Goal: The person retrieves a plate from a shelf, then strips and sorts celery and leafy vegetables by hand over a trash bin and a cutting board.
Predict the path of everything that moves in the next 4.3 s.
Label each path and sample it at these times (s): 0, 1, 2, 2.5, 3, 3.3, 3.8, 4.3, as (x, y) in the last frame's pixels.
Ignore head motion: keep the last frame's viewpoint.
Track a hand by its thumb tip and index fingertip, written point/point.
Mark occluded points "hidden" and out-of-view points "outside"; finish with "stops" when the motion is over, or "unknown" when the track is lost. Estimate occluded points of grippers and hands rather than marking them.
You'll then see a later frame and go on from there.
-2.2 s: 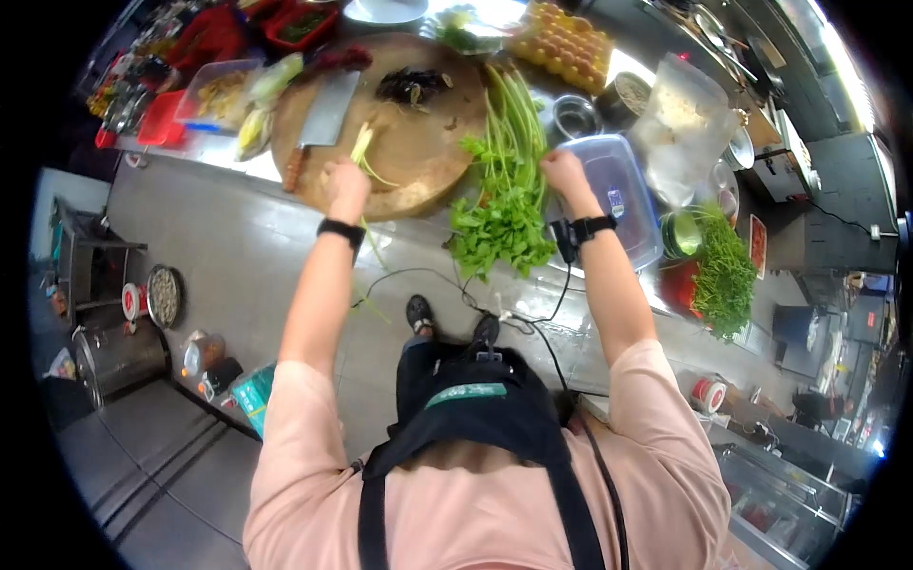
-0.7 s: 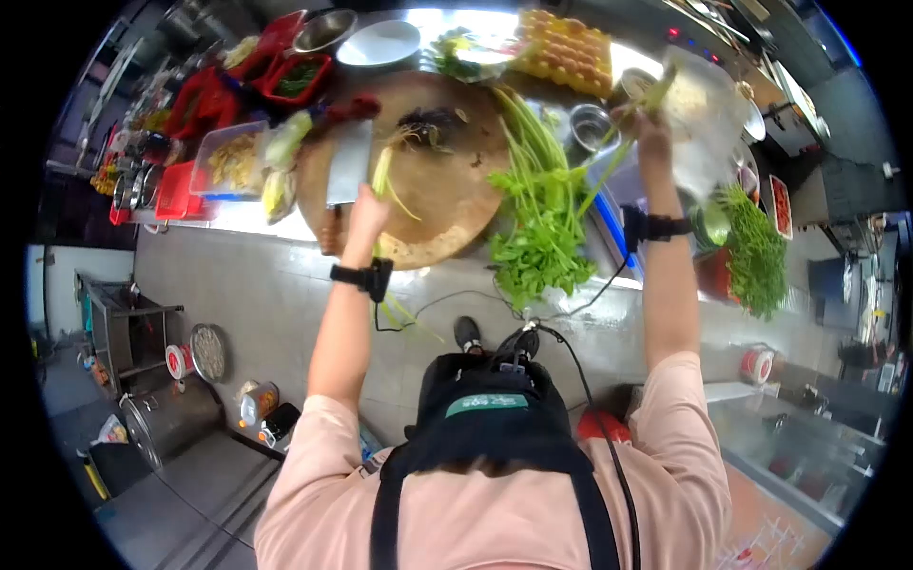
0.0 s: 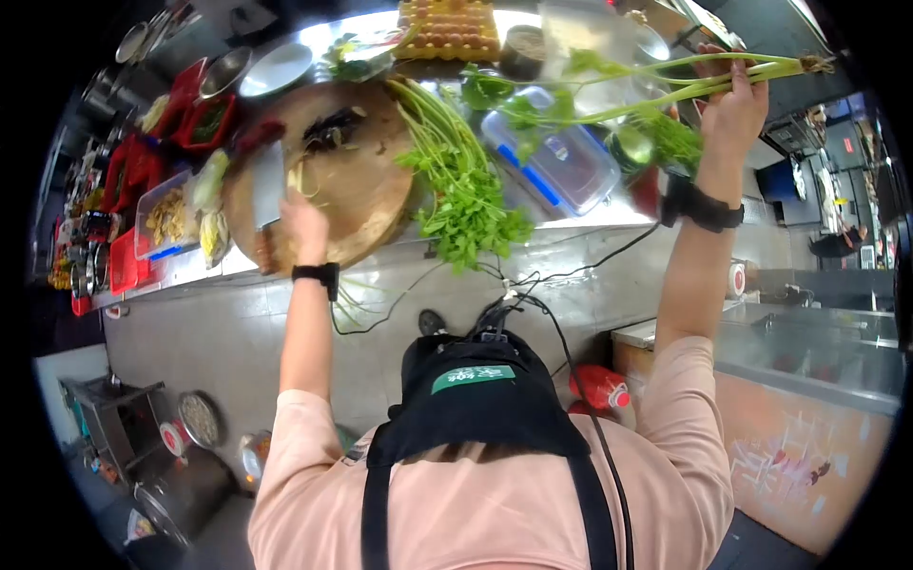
trimmed pale celery stalk: (301, 202) (766, 293) hidden hidden hidden hidden hidden hidden
leafy celery stalk with root: (659, 88) (802, 280) (820, 246) (807, 191) (802, 152) (786, 129) (777, 117) (780, 117)
left hand: (311, 208)/(292, 187) (781, 277)/(778, 273) (814, 232)/(811, 232) (781, 172)/(778, 175) (780, 145)/(781, 141) (778, 142)/(778, 139) (783, 136)/(782, 136) (785, 146)/(784, 148)
right hand: (736, 62)/(731, 51) (824, 266)/(821, 259) (836, 234)/(834, 235) (827, 181)/(825, 182) (813, 137)/(810, 136) (789, 107)/(787, 108) (770, 87)/(769, 89) (772, 81)/(772, 84)

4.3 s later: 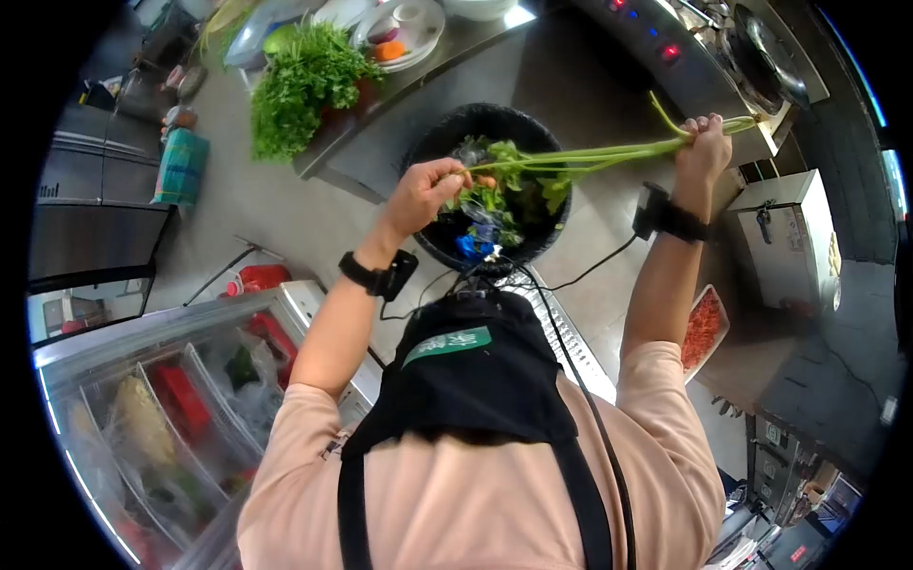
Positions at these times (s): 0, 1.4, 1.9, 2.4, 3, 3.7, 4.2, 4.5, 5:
leafy celery stalk with root: (606, 155) (634, 169) (605, 130) (638, 82) (575, 158) (613, 154) (627, 141) (633, 140) (636, 135)
left hand: (463, 175)/(468, 189) (545, 209)/(540, 210) (524, 182)/(524, 191) (475, 177)/(481, 187) (514, 134)/(523, 150) (571, 130)/(564, 125) (520, 163)/(518, 168) (537, 113)/(527, 94) (543, 157)/(554, 158)
right hand: (717, 115)/(711, 118) (718, 91)/(710, 97) (675, 45)/(669, 50) (726, 29)/(717, 32) (530, 151)/(524, 136) (582, 91)/(578, 102) (650, 46)/(643, 57) (623, 59)/(614, 66) (706, 43)/(672, 27)

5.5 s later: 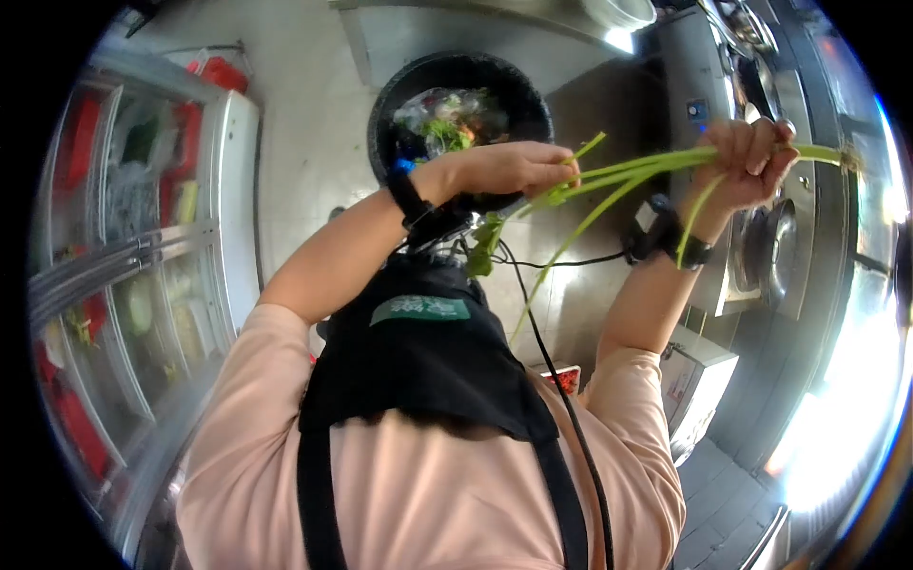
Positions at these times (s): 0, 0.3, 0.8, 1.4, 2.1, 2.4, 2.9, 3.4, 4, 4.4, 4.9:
leafy celery stalk with root: (649, 165) (646, 144) (661, 122) (632, 120) (618, 108) (583, 60) outside outside hidden hidden hidden
left hand: (576, 177)/(575, 190) (551, 140)/(543, 146) (478, 77)/(476, 87) (507, 111)/(515, 95) (467, 124)/(468, 132) (448, 73)/(456, 70) outside unknown
right hand: (799, 162)/(792, 129) (786, 138)/(771, 111) (829, 146)/(804, 123) (815, 123)/(791, 131) (798, 98)/(782, 116) (760, 34)/(724, 16) outside unknown

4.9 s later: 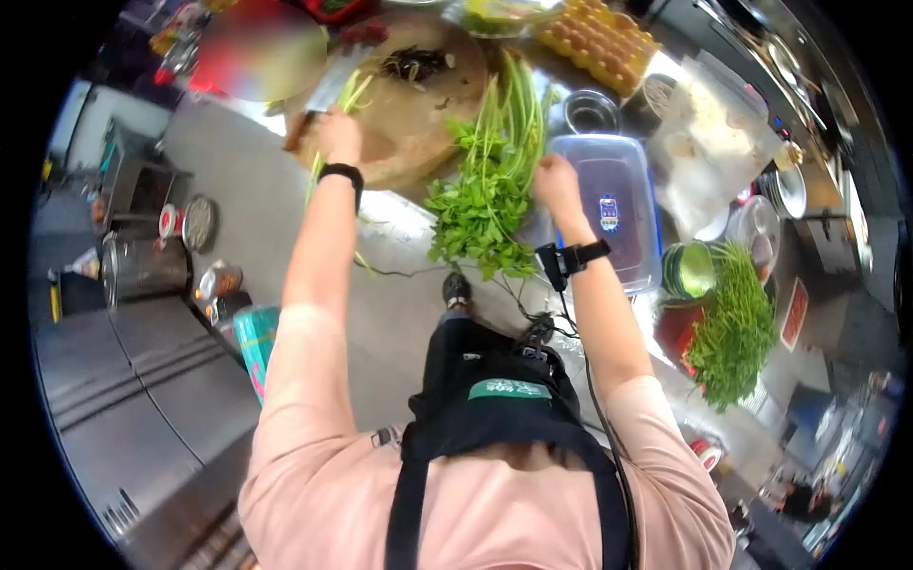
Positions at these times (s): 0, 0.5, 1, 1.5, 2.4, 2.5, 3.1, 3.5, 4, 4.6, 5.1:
leafy celery stalk with root: (328, 140) (345, 127) (335, 137) stops
thin two-stemmed celery stalk: hidden hidden (535, 121) (524, 103) (784, 461) (780, 484) (723, 545) outside (392, 508) (641, 415) (429, 486)
left hand: (340, 119)/(332, 114) (346, 112)/(342, 102) (367, 137)/(362, 111) (429, 153)/(431, 132) (631, 315)/(637, 317) (632, 335)/(632, 337) (599, 427)/(596, 418) (527, 419)/(532, 413) (345, 231)/(353, 224) (314, 226)/(336, 201) (322, 245)/(339, 249)
right hand: (541, 165)/(542, 162) (521, 126)/(525, 125) (542, 97)/(549, 98) (546, 70)/(554, 76) unknown

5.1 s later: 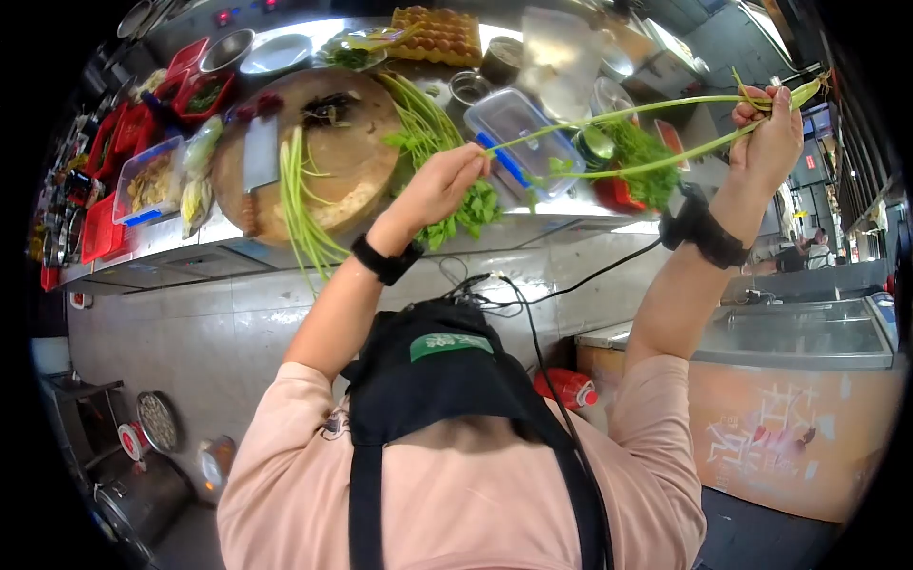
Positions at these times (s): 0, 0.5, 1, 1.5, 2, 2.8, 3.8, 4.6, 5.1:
thin two-stemmed celery stalk: (663, 131) (682, 136) (665, 148) (652, 146) (558, 122) (311, 166) (321, 164) stops
thick leafy celery bunch: hidden hidden hidden hidden hidden hidden (437, 104) (522, 87) (603, 102)
left hand: (484, 161)/(481, 170) (480, 150)/(488, 154) (513, 185)/(511, 181) (416, 149)/(421, 162) (429, 210)/(444, 208) (315, 308)/(324, 326) (344, 223)/(349, 233) (366, 196)/(370, 209) (435, 144)/(433, 150)
right hand: (783, 92)/(767, 89) (813, 107)/(794, 97) (808, 109)/(792, 100) (792, 84)/(776, 82) outside (305, 108)/(306, 121) (433, 77)/(437, 74) (525, 5)/(528, 13) (660, 21)/(651, 26)

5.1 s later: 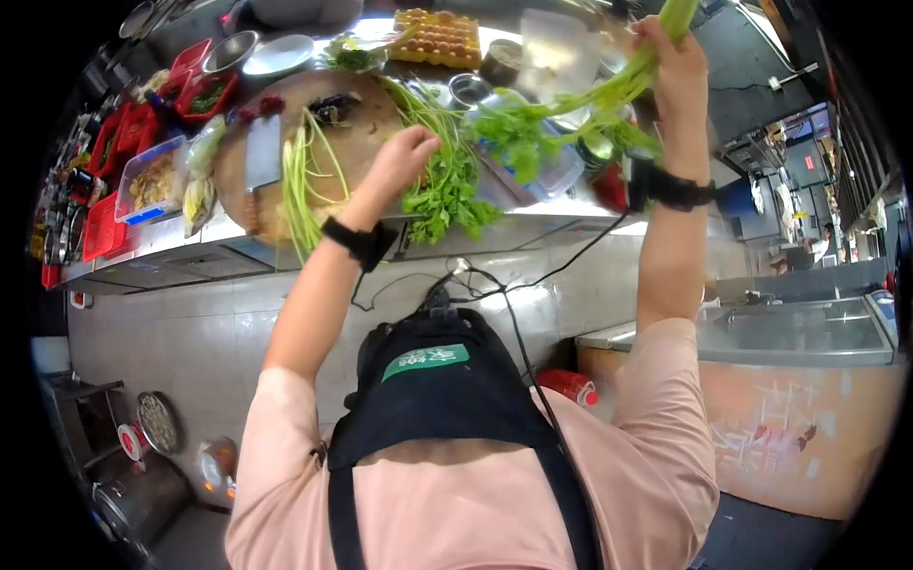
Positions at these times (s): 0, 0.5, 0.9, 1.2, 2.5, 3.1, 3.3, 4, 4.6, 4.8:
thick leafy celery bunch: (599, 100) (518, 138) (446, 126) (433, 115) hidden hidden hidden hidden hidden hidden
slender leafy celery stalk: hidden hidden hidden hidden (626, 125) (678, 228) (686, 244) (701, 266) (723, 276) (723, 278)
left hand: (436, 143)/(435, 148) (421, 167)/(420, 177) (410, 178)/(409, 186) (416, 176)/(414, 185) (566, 134)/(565, 122) (617, 225)/(612, 227) (627, 233)/(622, 235) (652, 237)/(646, 248) (665, 241)/(656, 247) (684, 268)/(685, 263)
right hand: (654, 21)/(645, 26) (526, 28)/(525, 39) (419, 68)/(423, 76) (422, 78)/(424, 81) (665, 39)/(660, 34) (712, 171)/(703, 176) (723, 193)/(716, 197) (732, 228)/(727, 232) (768, 247)/(763, 249) (765, 245)/(761, 248)

